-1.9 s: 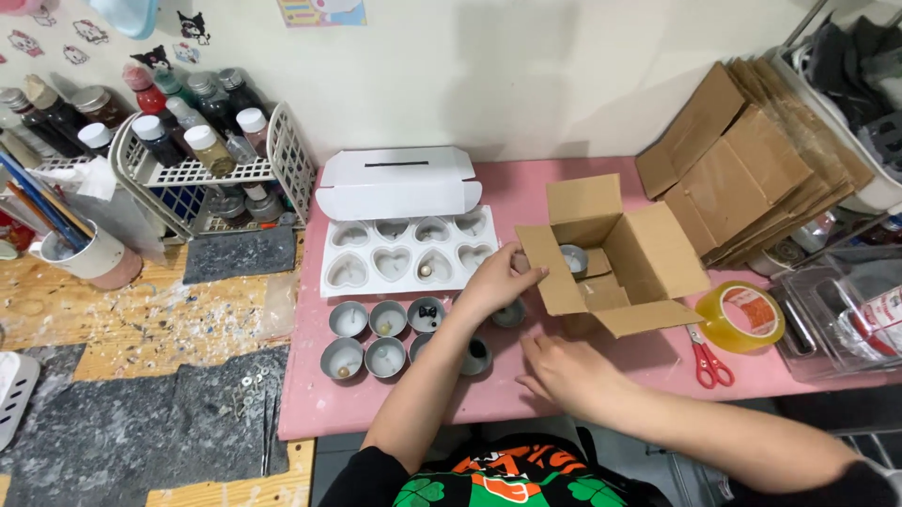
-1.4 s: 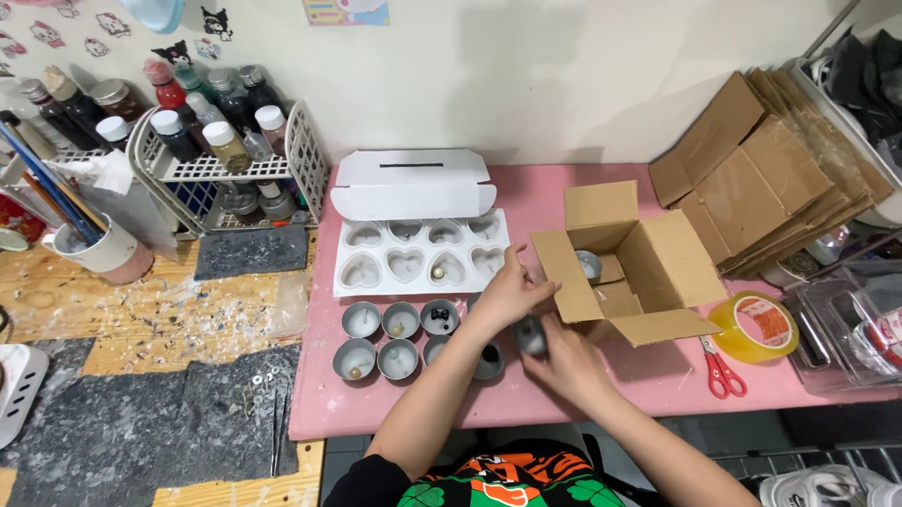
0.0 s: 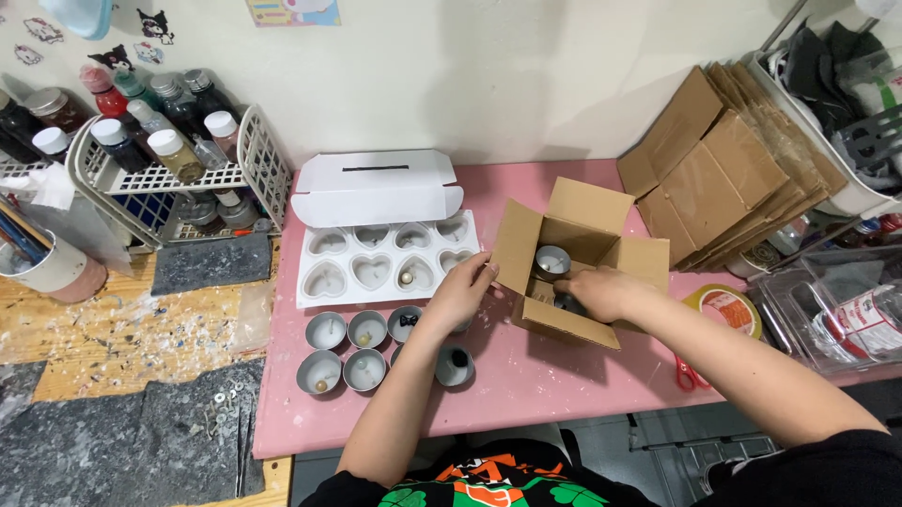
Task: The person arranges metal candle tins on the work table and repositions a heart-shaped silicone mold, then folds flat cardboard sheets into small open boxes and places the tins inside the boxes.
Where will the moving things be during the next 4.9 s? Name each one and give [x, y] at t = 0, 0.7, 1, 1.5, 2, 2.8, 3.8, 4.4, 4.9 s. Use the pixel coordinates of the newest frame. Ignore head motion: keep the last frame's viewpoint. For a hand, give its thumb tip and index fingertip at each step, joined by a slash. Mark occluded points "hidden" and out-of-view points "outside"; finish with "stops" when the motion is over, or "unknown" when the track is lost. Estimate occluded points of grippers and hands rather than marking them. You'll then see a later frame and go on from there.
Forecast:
small brown cardboard box: [575, 269] [576, 272] [565, 277] [563, 297] [563, 300] [557, 289] [555, 294] [556, 292] [562, 291]
round metal candle tin: [569, 301] [582, 315] [582, 315] [582, 315] hidden hidden hidden hidden hidden
left hand: [498, 266]/[505, 262] [491, 263]/[502, 257] [482, 252]/[481, 238] [493, 281]/[487, 248] [522, 391]/[535, 300] [545, 315]/[498, 228] [549, 308]/[541, 273] [546, 315]/[541, 274] [554, 343]/[545, 271]
right hand: [584, 305]/[562, 293] [620, 252]/[630, 224] [632, 283]/[631, 278] [638, 314]/[612, 283] [610, 387]/[595, 308] [584, 295]/[625, 217] [572, 294]/[565, 278] [560, 318]/[559, 286] [569, 320]/[567, 296]

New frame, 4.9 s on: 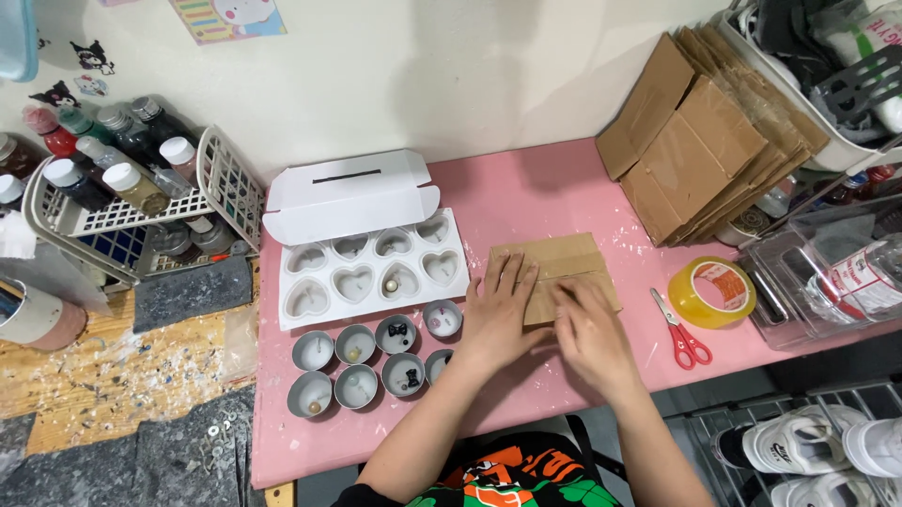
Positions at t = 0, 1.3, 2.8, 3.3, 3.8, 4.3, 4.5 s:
left hand: [549, 335]/[532, 263] [543, 337]/[527, 271] [550, 333]/[541, 277] [554, 337]/[539, 289] [553, 335]/[538, 284] stops
right hand: [561, 311]/[557, 287] [554, 300]/[559, 281] [569, 318]/[571, 288] [586, 312]/[580, 292] [572, 309]/[571, 284] [577, 306]/[571, 283] [581, 310]/[575, 285]

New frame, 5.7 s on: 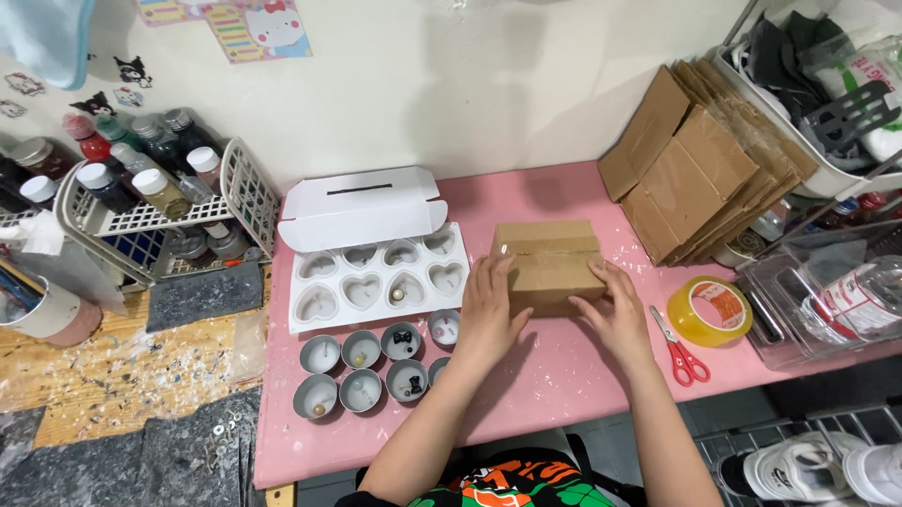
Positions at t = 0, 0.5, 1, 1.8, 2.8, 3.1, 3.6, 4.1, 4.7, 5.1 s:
small brown cardboard box: [548, 268] [498, 191] [483, 167] [542, 178] stops
foldable cardboard box with clear tape: [682, 180] [682, 180] [682, 180] [680, 179] [677, 180] [684, 194] [525, 260] [522, 250] [525, 246] [517, 252]
flattened brown cardboard box: hidden hidden hidden hidden hidden hidden [648, 172] [668, 170] [688, 160] [690, 171]
left hand: [529, 313]/[508, 257] [549, 346]/[544, 323] [545, 353]/[535, 332] [542, 321]/[527, 308] [545, 316]/[526, 299] [550, 317]/[524, 273] [517, 296]/[514, 273] [502, 289]/[505, 272] [505, 286]/[511, 276] [497, 285]/[500, 274]
right hand: [572, 301]/[592, 263] [529, 212]/[539, 179] [514, 193]/[525, 158] [681, 206]/[689, 218] [701, 219]/[694, 223] [702, 268]/[710, 252] [557, 342]/[567, 291] [672, 212]/[675, 227] [689, 203]/[687, 218] [689, 219]/[692, 225]

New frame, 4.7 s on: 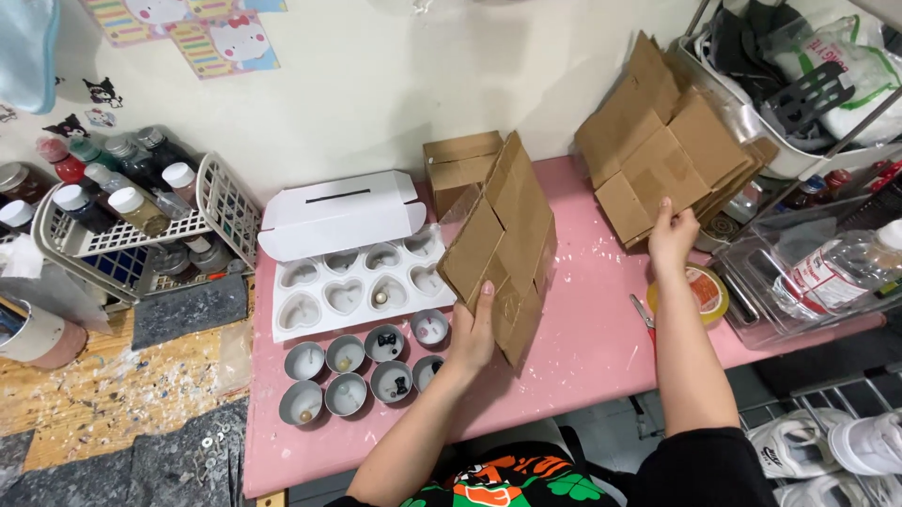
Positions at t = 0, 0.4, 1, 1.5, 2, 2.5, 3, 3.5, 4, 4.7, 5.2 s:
foldable cardboard box with clear tape: [502, 246] [495, 253] [488, 249] [548, 259] [558, 308] [564, 283] [563, 288] [553, 283] [546, 277] [551, 297] [555, 296]
flattened brown cardboard box: [658, 158] [658, 167] [659, 176] stops
left hand: [487, 287]/[494, 278] [479, 287]/[483, 276] [448, 277]/[453, 263] [472, 294]/[474, 278] [519, 341]/[499, 269] [496, 289]/[480, 256] [536, 325]/[534, 298] [523, 311]/[490, 256] [516, 275]/[480, 212] [542, 325]/[531, 263] [570, 328]/[554, 269]
right hand: [667, 199]/[666, 214] [667, 214]/[671, 220] [676, 250]/[713, 236] [639, 266]/[654, 222] [598, 353]/[604, 285] [600, 332]/[625, 288] [610, 306]/[602, 284] [601, 297]/[629, 254] [590, 288]/[630, 228] [583, 286]/[573, 266] [600, 295]/[582, 273]

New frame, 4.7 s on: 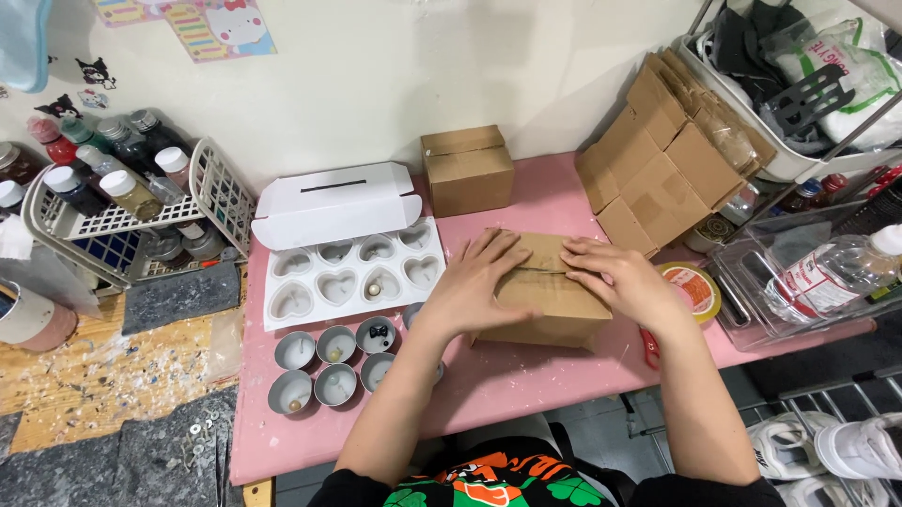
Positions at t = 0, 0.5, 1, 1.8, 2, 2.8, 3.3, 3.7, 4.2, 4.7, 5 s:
left hand: [533, 316]/[524, 253] [561, 320]/[547, 260] [558, 325]/[554, 266] [560, 328]/[543, 288] [550, 327]/[531, 294] [554, 331]/[521, 273] [557, 329]/[540, 285] [549, 329]/[538, 286] [553, 327]/[549, 298] [546, 329]/[541, 296] [553, 328]/[536, 286]
right hand: [575, 277]/[566, 257] [593, 287]/[575, 265] [594, 290]/[581, 267] [585, 299]/[583, 284] [561, 305]/[556, 286] [558, 297]/[547, 287] [588, 306]/[581, 286] [558, 312]/[555, 287] [597, 302]/[588, 284] [569, 304]/[561, 283] [571, 301]/[569, 280]

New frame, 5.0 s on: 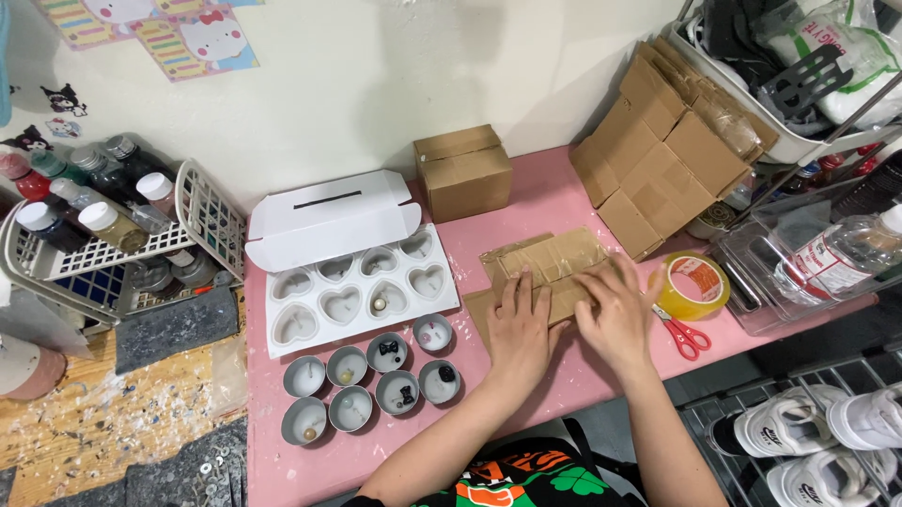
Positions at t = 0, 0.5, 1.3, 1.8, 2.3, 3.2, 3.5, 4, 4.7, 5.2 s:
foldable cardboard box with clear tape: [555, 279] [555, 279] [555, 278] [556, 275] [575, 239] [569, 271] [571, 280] [576, 296] [568, 306] [551, 292]
left hand: [564, 328]/[544, 286] [564, 325]/[544, 283] [565, 324]/[543, 284] [580, 321]/[523, 271] [518, 299]/[496, 247] [516, 293]/[482, 251] [554, 303]/[533, 266] [575, 354]/[531, 257] [582, 371]/[540, 290] [557, 352]/[544, 340]
right hand: [581, 299]/[577, 278] [582, 294]/[580, 276] [597, 278]/[587, 256] [624, 262]/[628, 237] [633, 315]/[660, 254] [626, 266]/[621, 260] [627, 278]/[623, 266] [629, 289]/[655, 241] [605, 286]/[622, 282] [604, 282]/[620, 289]

